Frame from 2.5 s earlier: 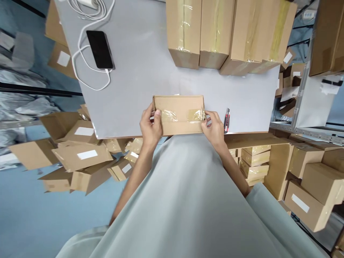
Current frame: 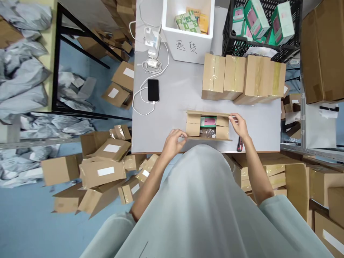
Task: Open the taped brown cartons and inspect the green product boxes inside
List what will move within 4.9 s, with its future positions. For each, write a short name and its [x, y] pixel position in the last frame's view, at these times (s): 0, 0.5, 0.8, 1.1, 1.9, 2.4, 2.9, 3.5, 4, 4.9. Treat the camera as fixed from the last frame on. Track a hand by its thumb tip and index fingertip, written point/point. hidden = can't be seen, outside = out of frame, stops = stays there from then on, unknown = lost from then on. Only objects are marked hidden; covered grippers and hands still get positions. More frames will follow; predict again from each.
small taped brown carton: [208, 126] [208, 129] [212, 132] [211, 132] [212, 130] [226, 127] [223, 126] [205, 134] [198, 139] [219, 135]
green product box with pink bottle picture: [208, 122] [208, 122] [208, 122] [208, 122] [208, 122] [208, 123] [201, 124] [189, 129] [186, 133] [215, 120]
left hand: [186, 139]/[186, 137] [193, 149]/[192, 149] [201, 137]/[201, 134] [201, 136]/[199, 136] [199, 138]/[200, 134] [220, 129]/[221, 130] [207, 127]/[210, 126] [203, 131]/[204, 132] [193, 135]/[196, 134] [195, 125]/[187, 113]
right hand: [229, 116]/[228, 116] [225, 108]/[226, 110] [225, 121]/[225, 117] [212, 135]/[208, 133] [213, 139]/[213, 130] [231, 138]/[227, 131] [227, 136]/[226, 129] [223, 137]/[220, 134] [221, 140]/[219, 138] [236, 136]/[237, 125]

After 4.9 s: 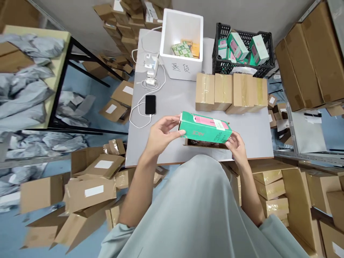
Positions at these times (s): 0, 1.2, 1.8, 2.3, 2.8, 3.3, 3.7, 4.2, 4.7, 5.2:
green product box with pink bottle picture: [205, 128] [198, 132] [201, 128] [205, 128] [203, 129] [205, 129] [206, 129] [204, 128] [203, 132] [198, 130]
left hand: [186, 133]/[179, 123] [189, 121]/[187, 112] [193, 117]/[187, 111] [183, 115]/[183, 118] [187, 121]/[186, 122] [192, 127]/[191, 128] [196, 134]/[201, 137] [203, 139]/[198, 129] [193, 136]/[201, 136] [195, 138]/[193, 128]
right hand: [225, 141]/[227, 132] [213, 147]/[210, 144] [201, 150]/[212, 133] [208, 149]/[209, 133] [209, 148]/[205, 138] [214, 148]/[205, 144] [214, 148]/[204, 145] [207, 148]/[211, 128] [210, 148]/[204, 137] [209, 149]/[211, 135]

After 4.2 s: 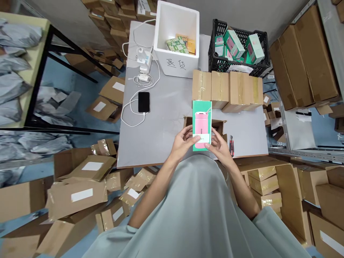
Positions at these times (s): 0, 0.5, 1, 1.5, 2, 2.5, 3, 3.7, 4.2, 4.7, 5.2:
green product box with pink bottle picture: [202, 126] [201, 130] [195, 128] [199, 130] [188, 131] [174, 140] [166, 140] [165, 135] [169, 134] [172, 135] [171, 137]
left hand: [201, 136]/[195, 126] [190, 133]/[198, 134] [192, 136]/[191, 126] [187, 133]/[193, 128] [181, 138]/[182, 128] [157, 145]/[174, 140] [160, 149]/[163, 134] [161, 153]/[165, 136] [169, 151]/[161, 130] [156, 155]/[164, 138] [159, 158]/[164, 141]
right hand: [205, 146]/[209, 126] [208, 146]/[202, 135] [207, 147]/[208, 133] [205, 148]/[203, 139] [195, 152]/[199, 138] [179, 162]/[181, 149] [169, 164]/[179, 143] [175, 158]/[179, 143] [160, 148]/[182, 124] [174, 137]/[195, 117] [174, 128]/[182, 115]

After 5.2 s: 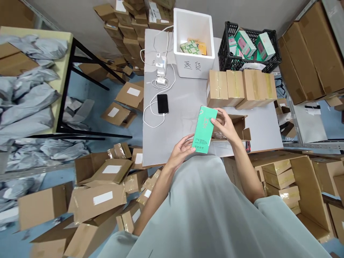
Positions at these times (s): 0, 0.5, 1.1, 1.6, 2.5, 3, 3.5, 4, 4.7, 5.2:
green product box with pink bottle picture: [205, 130] [215, 127] [220, 124] [228, 123] [237, 114] [245, 107] [246, 97] [244, 54] [236, 37] [236, 37]
left hand: [196, 149]/[194, 135] [210, 147]/[204, 134] [220, 133]/[218, 131] [226, 132]/[228, 130] [230, 118]/[227, 112] [252, 110]/[243, 109] [259, 100]/[248, 98] [254, 55]/[244, 56] [224, 86]/[219, 87] [202, 124]/[198, 128]
right hand: [211, 120]/[212, 108] [229, 116]/[227, 109] [238, 106]/[231, 105] [251, 103]/[243, 101] [258, 116]/[267, 105] [273, 89]/[271, 87] [258, 100]/[255, 92] [259, 57]/[252, 55] [247, 79]/[243, 80] [246, 128]/[239, 130]

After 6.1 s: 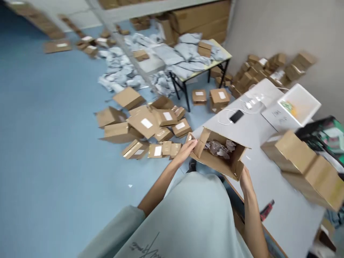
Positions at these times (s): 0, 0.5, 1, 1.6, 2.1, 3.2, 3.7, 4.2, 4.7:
small taped brown carton: [218, 153] [157, 121] [129, 146] stops
taped brown carton with white label: [332, 188] [332, 188] [332, 188] [332, 188] [332, 188] [324, 185] [322, 213] [272, 176] [245, 160]
right hand: [238, 160]/[232, 158] [165, 117]/[165, 119] [177, 135]/[180, 137] [247, 171]/[242, 168] [291, 203]/[281, 196] [307, 184]/[318, 192] [318, 219]/[328, 233] [264, 193]/[278, 191] [246, 180]/[253, 169]

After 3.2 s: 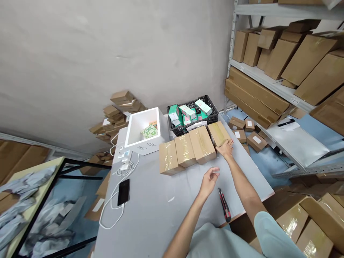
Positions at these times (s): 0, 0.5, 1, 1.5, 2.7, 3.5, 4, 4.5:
taped brown carton with white label: [220, 135] [232, 160] [171, 219] [158, 229] [174, 213] [171, 209] [173, 216] [178, 213]
left hand: [218, 175]/[218, 170] [201, 201]/[203, 192] [152, 209]/[156, 206] [146, 242]/[143, 236] [157, 214]/[158, 212] [147, 233]/[160, 228] [157, 227]/[159, 222] [164, 238]/[165, 226]
right hand: [216, 148]/[226, 140] [236, 166]/[248, 162] [183, 246]/[193, 214] [180, 240]/[176, 215] [184, 200]/[190, 195] [190, 217]/[194, 207] [189, 206]/[194, 200] [196, 219]/[197, 209]

